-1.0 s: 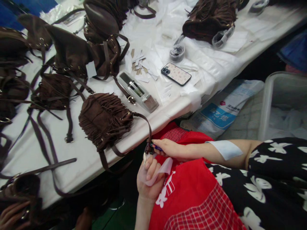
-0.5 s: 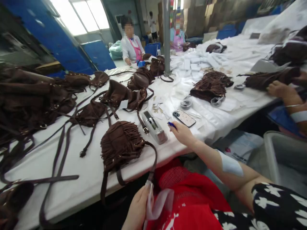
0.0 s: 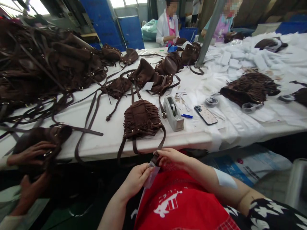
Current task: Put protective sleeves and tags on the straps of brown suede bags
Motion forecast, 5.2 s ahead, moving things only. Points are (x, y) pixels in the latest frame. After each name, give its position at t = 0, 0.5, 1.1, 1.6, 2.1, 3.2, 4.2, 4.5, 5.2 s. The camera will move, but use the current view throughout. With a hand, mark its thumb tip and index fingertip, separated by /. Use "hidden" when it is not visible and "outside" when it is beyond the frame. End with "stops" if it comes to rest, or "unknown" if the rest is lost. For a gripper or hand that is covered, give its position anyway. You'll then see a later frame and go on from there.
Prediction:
translucent protective sleeve: (152, 176) (150, 175) (153, 168) (155, 169) (155, 169) (156, 162) (155, 154) (158, 148) (159, 147)
left hand: (154, 167)/(151, 175) (152, 165)/(155, 171) (157, 165)/(157, 165) (160, 163)/(161, 162) (160, 166)/(160, 156) (157, 149)/(159, 147) (154, 143)/(157, 153) (158, 132)/(160, 140) (155, 173)/(155, 176)
right hand: (157, 152)/(155, 158) (156, 152)/(153, 155) (156, 153)/(154, 155) (155, 154)/(157, 155) (156, 153)/(158, 156) (156, 139)/(161, 143) (158, 129)/(160, 134) (158, 130)/(160, 134) (159, 160)/(160, 158)

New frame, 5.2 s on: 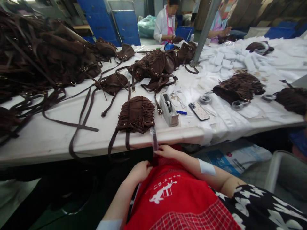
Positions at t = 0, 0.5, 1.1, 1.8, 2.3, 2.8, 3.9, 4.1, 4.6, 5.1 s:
translucent protective sleeve: (155, 142) (145, 155) (152, 144) (150, 138) (154, 138) (149, 135) (150, 134) (150, 135) (153, 130) (156, 132)
left hand: (151, 166)/(150, 168) (146, 162)/(148, 154) (152, 138)/(154, 148) (146, 142)/(146, 135) (155, 137)/(153, 136) (153, 136)/(152, 135) (152, 140)/(153, 133) (152, 139)/(153, 136) (156, 133)/(152, 135) (157, 137)/(156, 138)
right hand: (155, 154)/(156, 153) (147, 147)/(149, 157) (156, 141)/(146, 137) (150, 136)/(150, 138) (156, 137)/(154, 139) (155, 133)/(156, 139) (150, 137)/(153, 136) (151, 137)/(153, 136) (154, 122)/(156, 133) (152, 125)/(157, 133)

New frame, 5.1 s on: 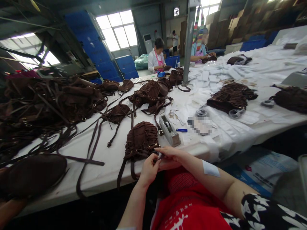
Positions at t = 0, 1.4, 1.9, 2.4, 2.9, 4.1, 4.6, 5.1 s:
translucent protective sleeve: (159, 156) (150, 156) (151, 158) (150, 157) (152, 159) (148, 159) stops
small cardboard strip tag: hidden hidden (165, 144) (159, 163) (157, 166) (152, 164) (152, 166) (140, 161)
left hand: (161, 161)/(160, 162) (148, 155)/(149, 160) (148, 156)/(148, 161) (148, 156)/(148, 156) (150, 160)/(146, 153) (147, 163)/(139, 154) (147, 163)/(139, 155) (146, 161)/(138, 158)
right hand: (154, 149)/(161, 157) (172, 123)/(174, 121) (172, 143)/(174, 149) (160, 162)/(161, 167) (158, 165)/(157, 171) (152, 166)/(152, 168) (149, 166)/(150, 168) (148, 165)/(148, 164)

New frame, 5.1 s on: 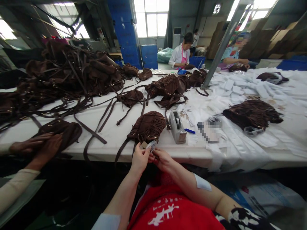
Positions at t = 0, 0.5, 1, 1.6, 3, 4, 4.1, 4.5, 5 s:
small cardboard strip tag: (145, 146) (145, 144) (145, 146) (146, 146) (150, 148) (153, 148) stops
piece of clear tape: hidden hidden hidden hidden hidden (179, 143) (170, 144) (155, 148) (155, 149)
left hand: (150, 148)/(143, 143) (151, 148)/(149, 151) (152, 148)/(149, 152) (151, 151)/(150, 154) (152, 148)/(150, 149) (155, 147)/(153, 149) stops
right hand: (151, 151)/(151, 151) (151, 152)/(151, 154) (153, 156)/(153, 151) (151, 148)/(148, 150) (187, 129)/(184, 129) (178, 142)/(179, 145) (170, 145)/(171, 148) (154, 149)/(157, 153) (156, 152)/(155, 155)

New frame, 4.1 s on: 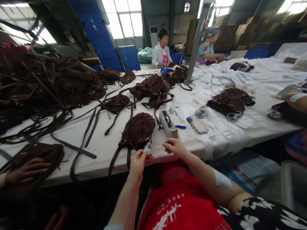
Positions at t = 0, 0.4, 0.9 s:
piece of clear tape: (163, 145) (150, 152) (149, 153)
right hand: (164, 145)/(165, 148) (148, 154)/(152, 156) (151, 156)/(151, 159)

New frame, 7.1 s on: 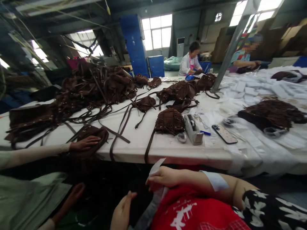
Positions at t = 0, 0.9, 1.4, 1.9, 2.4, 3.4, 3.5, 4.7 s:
brown fringed suede bag: (169, 121) (169, 124) (171, 121) (172, 122) (170, 123) (165, 125) (165, 126) (169, 123)
translucent protective sleeve: (155, 185) (136, 194) hidden hidden hidden (146, 193) (145, 192) hidden
right hand: (149, 180)/(147, 187) (138, 168)/(137, 176) (145, 142)/(148, 151) (147, 142)/(146, 147) unknown

